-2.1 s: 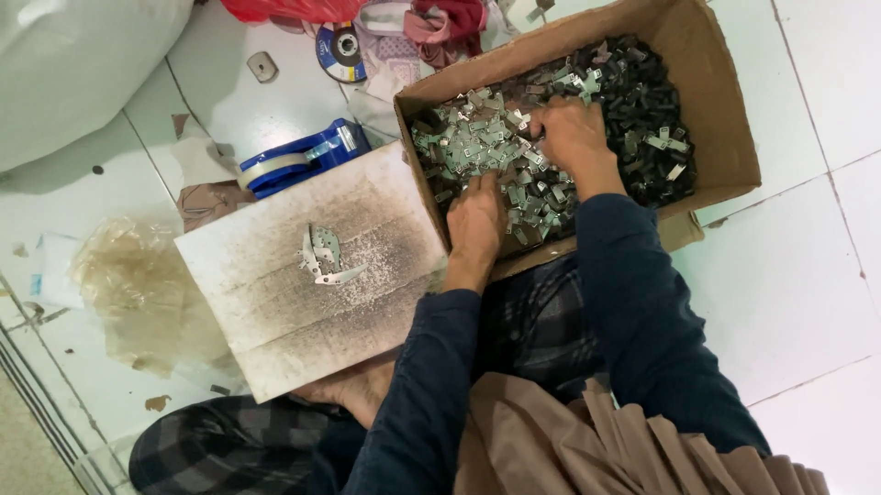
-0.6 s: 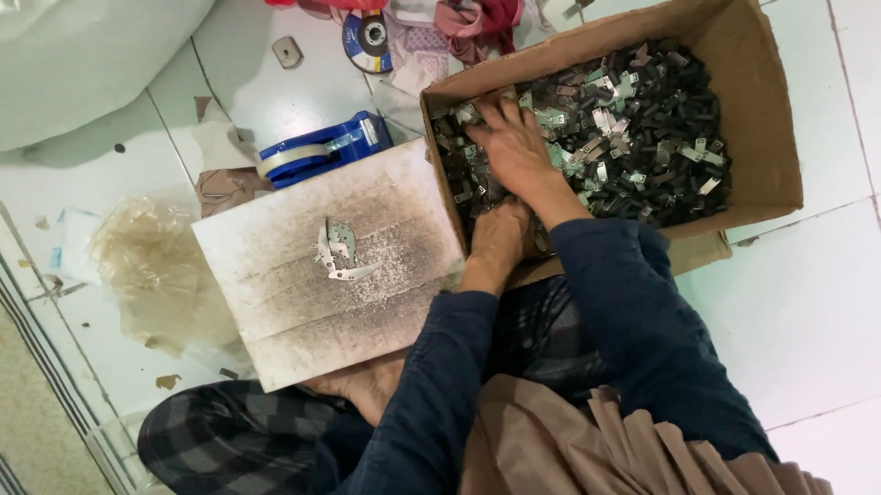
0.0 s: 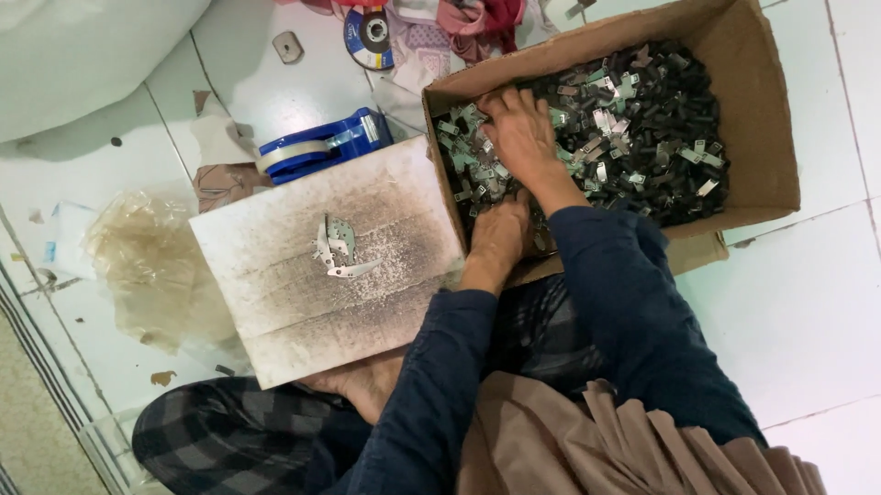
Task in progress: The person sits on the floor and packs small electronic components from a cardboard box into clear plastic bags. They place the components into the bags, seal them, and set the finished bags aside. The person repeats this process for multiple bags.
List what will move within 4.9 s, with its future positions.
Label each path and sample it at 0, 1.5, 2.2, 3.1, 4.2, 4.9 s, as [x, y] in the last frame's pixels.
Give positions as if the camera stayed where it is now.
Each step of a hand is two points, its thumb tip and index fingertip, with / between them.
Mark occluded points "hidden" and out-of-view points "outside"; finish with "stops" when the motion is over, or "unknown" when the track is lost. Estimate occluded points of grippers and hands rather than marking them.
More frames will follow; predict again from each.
small bunch of flat metal pieces: hidden hidden hidden hidden [505, 155] [381, 239]
pile of small silver metal clips: [489, 165] [504, 180] [499, 176] [493, 176] [514, 230] [514, 230]
left hand: [516, 226]/[523, 202] [524, 229]/[530, 203] [531, 227]/[535, 203] [527, 226]/[524, 225] [452, 288]/[447, 264] [320, 300]/[308, 280]
right hand: [484, 128]/[489, 105] [514, 170]/[478, 180] [497, 150]/[479, 163] [473, 139]/[476, 111] [499, 165]/[498, 138] [410, 247]/[391, 232]

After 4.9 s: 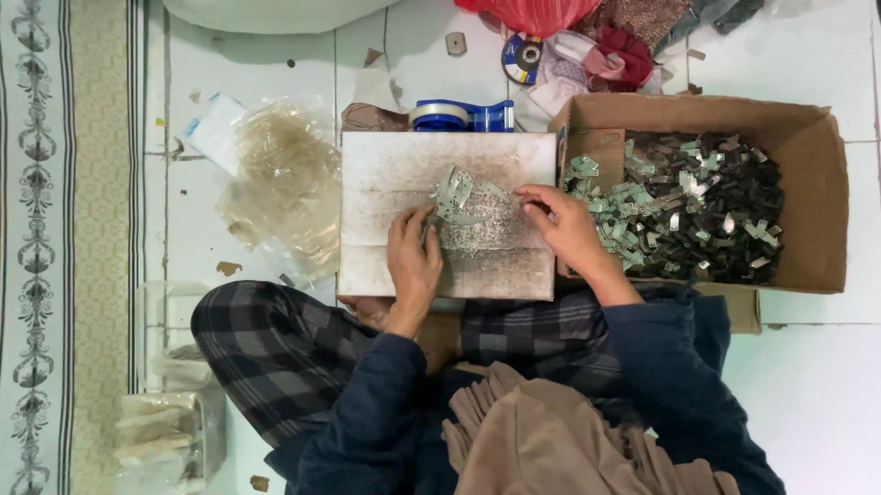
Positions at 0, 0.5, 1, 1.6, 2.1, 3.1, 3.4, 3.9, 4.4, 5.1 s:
clear plastic bag: hidden hidden [278, 178] [202, 195] [336, 260] [386, 235] [371, 235] [384, 229] stops
curved metal blade: [465, 219] hidden hidden hidden hidden hidden hidden [446, 242] hidden hidden
curved metal blade: [445, 190] hidden hidden hidden hidden hidden hidden hidden hidden [420, 241]
small bunch of flat metal pieces: [501, 194] [456, 196] stops
left hand: [431, 226]/[430, 205] [324, 238]/[335, 226] [301, 211]/[271, 193] [220, 223]/[236, 216] [300, 239]/[312, 234] [372, 254]/[369, 251] [363, 236]/[362, 231] [386, 234]/[387, 228] [365, 233]/[369, 227] [383, 230]/[383, 226]
right hand: [525, 207]/[515, 189] [477, 240]/[480, 203] [383, 267]/[377, 249] [381, 250]/[377, 225] [395, 283]/[387, 257] [418, 249]/[428, 245] [471, 230]/[474, 225] [450, 254]/[454, 246] [453, 214]/[448, 201] [423, 244]/[422, 241]

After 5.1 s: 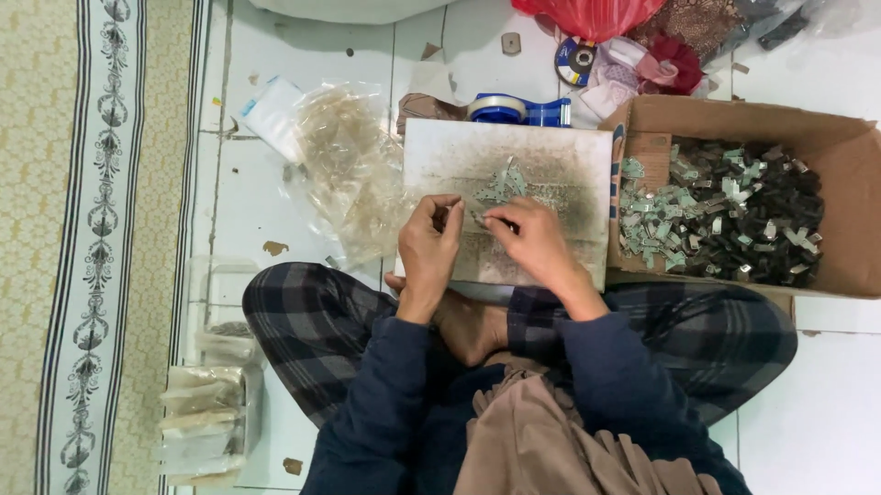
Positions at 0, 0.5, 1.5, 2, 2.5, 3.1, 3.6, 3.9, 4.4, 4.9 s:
clear plastic bag: [454, 203] [439, 188] [478, 182] [475, 193] [486, 197] [453, 184] [492, 194] [478, 189] [472, 181] [479, 175]
small bunch of flat metal pieces: [509, 180] hidden hidden hidden [536, 178] hidden hidden hidden hidden hidden
left hand: [457, 203]/[456, 199] [406, 161]/[404, 154] [460, 159]/[462, 157] [458, 169]/[460, 164] [467, 175]/[469, 172] [415, 147]/[418, 138] [473, 167]/[476, 161] [451, 167]/[454, 163] [440, 153]/[443, 147] [448, 145]/[449, 141]
right hand: [487, 222]/[486, 219] [497, 182]/[493, 172] [514, 151]/[514, 141] [497, 185]/[505, 175] [548, 173]/[550, 163] [528, 207]/[536, 199] [535, 178]/[547, 172] [523, 167]/[528, 156] [529, 181]/[535, 172] [517, 145]/[514, 135]

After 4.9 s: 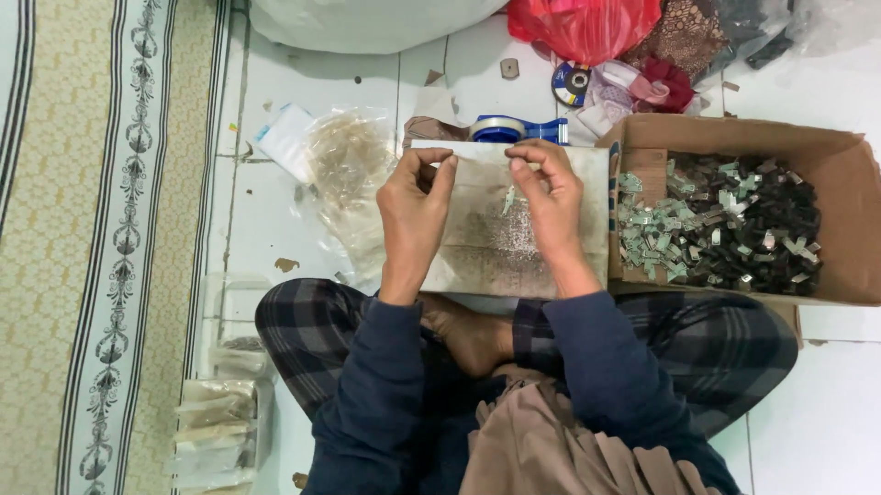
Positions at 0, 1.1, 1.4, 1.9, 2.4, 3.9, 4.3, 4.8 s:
clear plastic bag: [476, 190] [465, 198] [453, 189] [444, 192] [474, 186] [486, 224] stops
left hand: [447, 162]/[447, 158] [449, 159]/[450, 154] [425, 150]/[424, 144] [381, 151]/[397, 115] [453, 215]/[435, 156] [495, 274]/[492, 243] [488, 267]/[486, 240] [488, 266]/[487, 236]
right hand: [512, 161]/[509, 152] [475, 174]/[480, 160] [498, 206]/[488, 144] [462, 183]/[483, 181] [481, 190]/[485, 166] [503, 246]/[514, 244] [499, 244]/[496, 233] [505, 238]/[506, 218]

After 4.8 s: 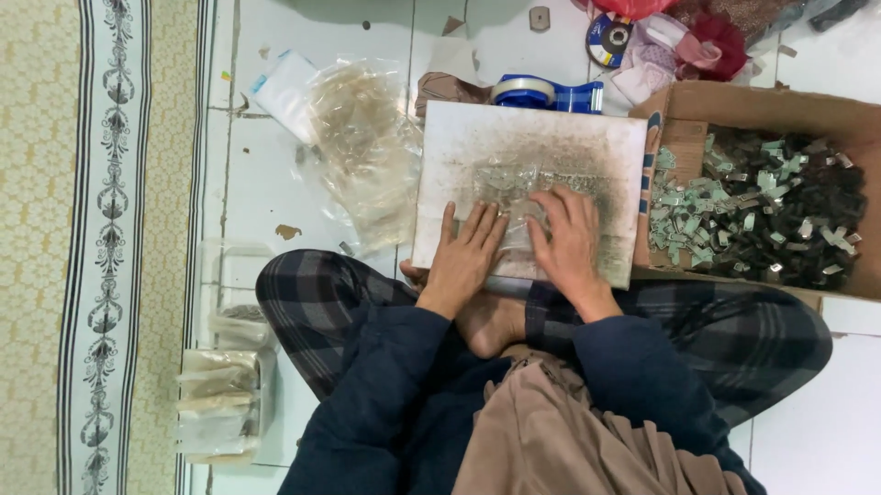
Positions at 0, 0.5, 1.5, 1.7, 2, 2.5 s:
left hand: [507, 247]/[508, 215] [502, 233]/[500, 224] [502, 231]/[501, 220] [499, 217]/[494, 214] [487, 213]/[499, 204] [496, 216]/[495, 207]
right hand: [528, 218]/[531, 196] [526, 228]/[527, 222] [528, 230]/[532, 221] [536, 214]/[542, 215] [531, 217]/[538, 200] [533, 212]/[536, 204]

